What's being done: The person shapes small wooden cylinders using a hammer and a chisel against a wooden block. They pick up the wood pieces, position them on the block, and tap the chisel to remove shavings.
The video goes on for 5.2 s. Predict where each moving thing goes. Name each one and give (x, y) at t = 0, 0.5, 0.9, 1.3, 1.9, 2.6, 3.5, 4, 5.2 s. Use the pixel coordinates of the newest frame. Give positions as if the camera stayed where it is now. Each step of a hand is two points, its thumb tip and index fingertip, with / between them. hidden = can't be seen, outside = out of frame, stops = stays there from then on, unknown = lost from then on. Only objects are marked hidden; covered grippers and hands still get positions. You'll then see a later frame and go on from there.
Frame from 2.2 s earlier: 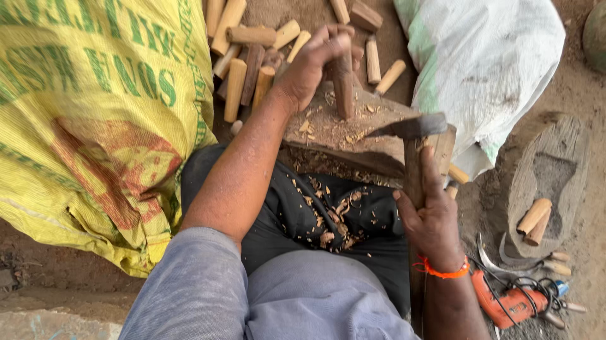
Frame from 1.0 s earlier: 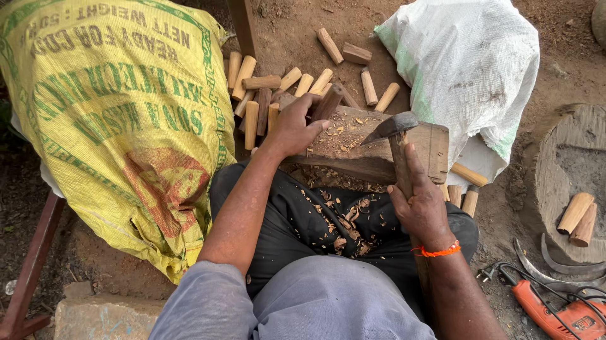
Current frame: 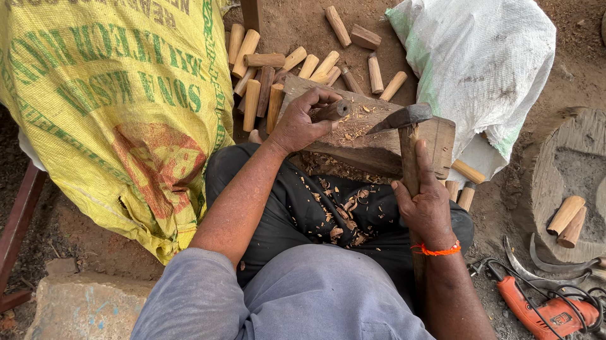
adze hammer with long wooden handle: (412, 165) (410, 169) (389, 160) (455, 142) (448, 135) (377, 138) (518, 170) (473, 133) (372, 127)
dark brown wooden cylinder: (330, 111) (325, 109) (299, 95) (295, 101) (297, 101) (306, 103) (300, 102) (303, 99) (307, 100)
left hand: (338, 123)/(338, 103) (336, 113)/(328, 80) (293, 47)/(287, 51) (292, 59)/(283, 65) (295, 65)/(288, 67) (305, 55)/(300, 57) (294, 61)/(293, 58) (299, 58)/(297, 52) (304, 62)/(297, 63)
right hand: (394, 185)/(423, 141) (392, 189)/(422, 145) (381, 190)/(390, 141) (400, 191)/(455, 130) (406, 177)/(434, 115) (367, 172)/(384, 113) (407, 176)/(425, 143) (382, 167)/(447, 97) (370, 166)/(394, 97)

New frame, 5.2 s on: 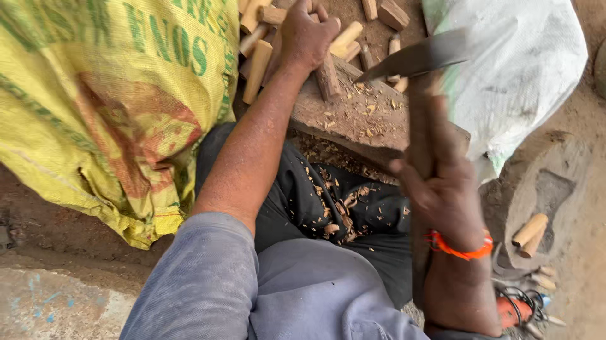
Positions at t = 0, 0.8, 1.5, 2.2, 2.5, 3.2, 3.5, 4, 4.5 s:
adze hammer with long wooden handle: (424, 127) (451, 134) (389, 130) (475, 156) (391, 139) (579, 202) (371, 133) (389, 131) (394, 127)
left hand: (332, 22)/(323, 21) (333, 24)/(322, 24) (334, 20)/(322, 23) (337, 23)/(327, 24) (339, 19)/(327, 22) (326, 5)/outside (322, 1)/outside (330, 2)/(333, 2) (330, 6)/(332, 2)
right hand: (409, 169)/(463, 99) (408, 174)/(450, 103) (369, 163)/(394, 103) (422, 187)/(503, 127) (375, 173)/(401, 117) (433, 192)/(505, 126) (362, 169)/(373, 110) (375, 159)/(404, 98) (373, 158)/(403, 100)

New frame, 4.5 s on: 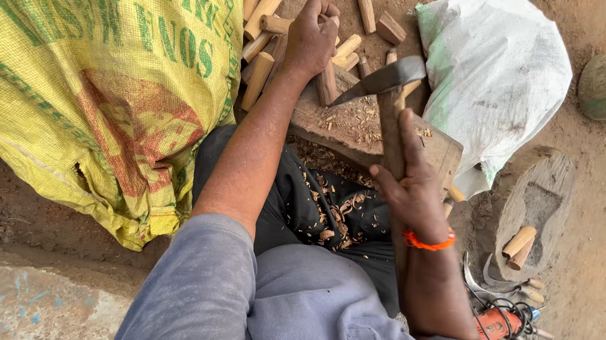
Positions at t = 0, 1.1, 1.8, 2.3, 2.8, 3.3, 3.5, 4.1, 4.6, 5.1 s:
adze hammer with long wooden handle: (394, 137) (404, 143) (391, 151) (396, 156) (395, 147) (385, 143) (534, 180) (557, 209) (374, 144) (382, 131)
dark brown wooden cylinder: (325, 75) (325, 78) (324, 79) (339, 85) (326, 75) (324, 76) (320, 75) (319, 75) (316, 74) (305, 74)
left hand: (334, 19)/(336, 15) (332, 20)/(337, 17) (336, 24)/(341, 16) (370, 33)/(362, 21) (336, 24)/(336, 22) (338, 26)/(337, 27) (337, 21)/(332, 20) (334, 17)/(330, 17) (325, 13)/(324, 13) (327, 27)/(318, 14)
right hand: (373, 167)/(404, 112) (383, 177)/(401, 124) (375, 185)/(401, 135) (380, 193)/(407, 143) (380, 187)/(403, 132) (373, 183)/(403, 127) (406, 196)/(470, 136) (417, 192)/(483, 134) (363, 176)/(390, 119) (368, 171)/(389, 117)

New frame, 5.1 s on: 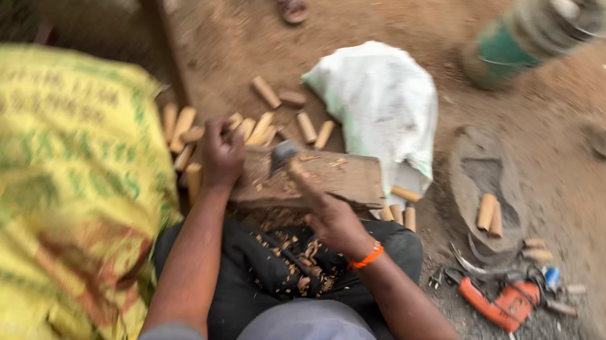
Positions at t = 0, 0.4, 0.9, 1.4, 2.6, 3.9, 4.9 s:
adze hammer with long wooden handle: (305, 184) (302, 171) (308, 160) (328, 206) (309, 198) (336, 192) (328, 190)
dark brown wooden cylinder: (237, 165) (240, 167) (243, 169) (246, 171) (260, 163) (262, 166) (268, 160)
left hand: (239, 129)/(230, 124) (253, 139)/(246, 137) (260, 131)/(256, 119) (232, 133)/(228, 132) (256, 127)/(255, 122) (255, 134)/(249, 137) (257, 129)/(250, 121)
right hand: (311, 219)/(303, 173) (310, 201)/(302, 157) (311, 189)/(304, 144) (329, 241)/(328, 196) (326, 231)/(327, 181) (339, 230)/(346, 182) (335, 225)/(340, 173)

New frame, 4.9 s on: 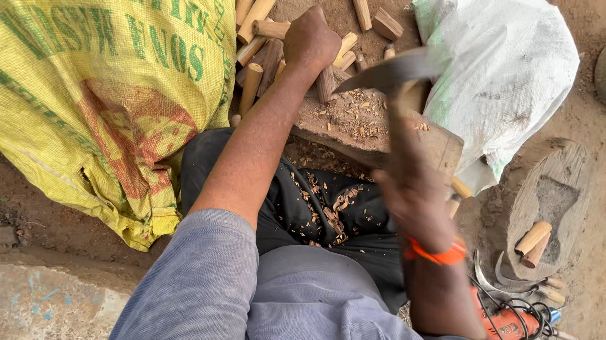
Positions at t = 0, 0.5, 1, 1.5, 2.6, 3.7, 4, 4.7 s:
adze hammer with long wooden handle: (405, 137) (459, 147) (474, 143) (392, 140) (418, 142) (588, 188) outside (367, 172)
dark brown wooden cylinder: (324, 76) (323, 75) (318, 66) (310, 73) (313, 76) (357, 71) (363, 84) (319, 113)
left hand: (324, 31)/(319, 17) (322, 29)/(310, 1) (316, 14)/(314, 8) (306, 24)/(306, 23) (304, 17)/(306, 12) (365, 91)/(361, 77) (370, 103)/(371, 91) (331, 128)/(328, 109)
right hand: (394, 178)/(435, 122) (412, 188)/(475, 135) (422, 179)/(490, 119) (378, 176)/(402, 122) (391, 185)/(421, 133) (520, 211)/(580, 166) (533, 179)/outside (363, 204)/(377, 151)

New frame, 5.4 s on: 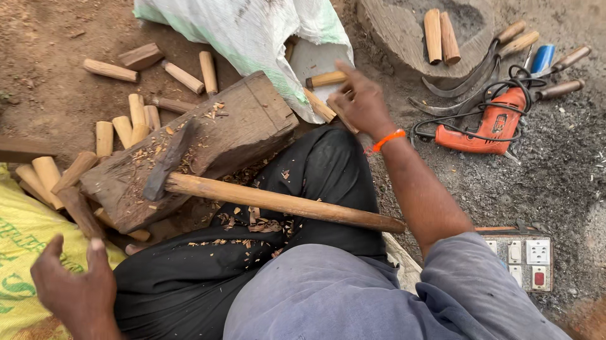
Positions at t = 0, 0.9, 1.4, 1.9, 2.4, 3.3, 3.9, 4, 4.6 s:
adze hammer with long wooden handle: (251, 196) (251, 196) (251, 196) (251, 196) (251, 196) (189, 188) (80, 209) (97, 234) (103, 178)
pale brown wooden cylinder: (343, 114) (343, 114) (347, 102) (179, 198) (181, 189) (102, 185) (106, 176) (102, 175) (107, 165)
wooden cylinder with metal ring: hidden (358, 94) (365, 99) (146, 110) (59, 129) (68, 110) stops
left hand: (94, 252)/(64, 251) (111, 297)/(93, 299) (139, 267)/(120, 269) (158, 210)/(175, 156) (168, 184)/(188, 163) (38, 170)/(68, 170) (58, 163)/(67, 157) (60, 161)/(67, 155) (78, 154)/(72, 147)
right hand: (329, 103)/(335, 67) (355, 100)/(355, 78) (343, 119)/(348, 96) (145, 158)/(112, 126) (67, 107)/(25, 63) (227, 211)/(182, 164) (164, 228)/(57, 203) (163, 232)/(72, 222) (173, 218)/(101, 177)

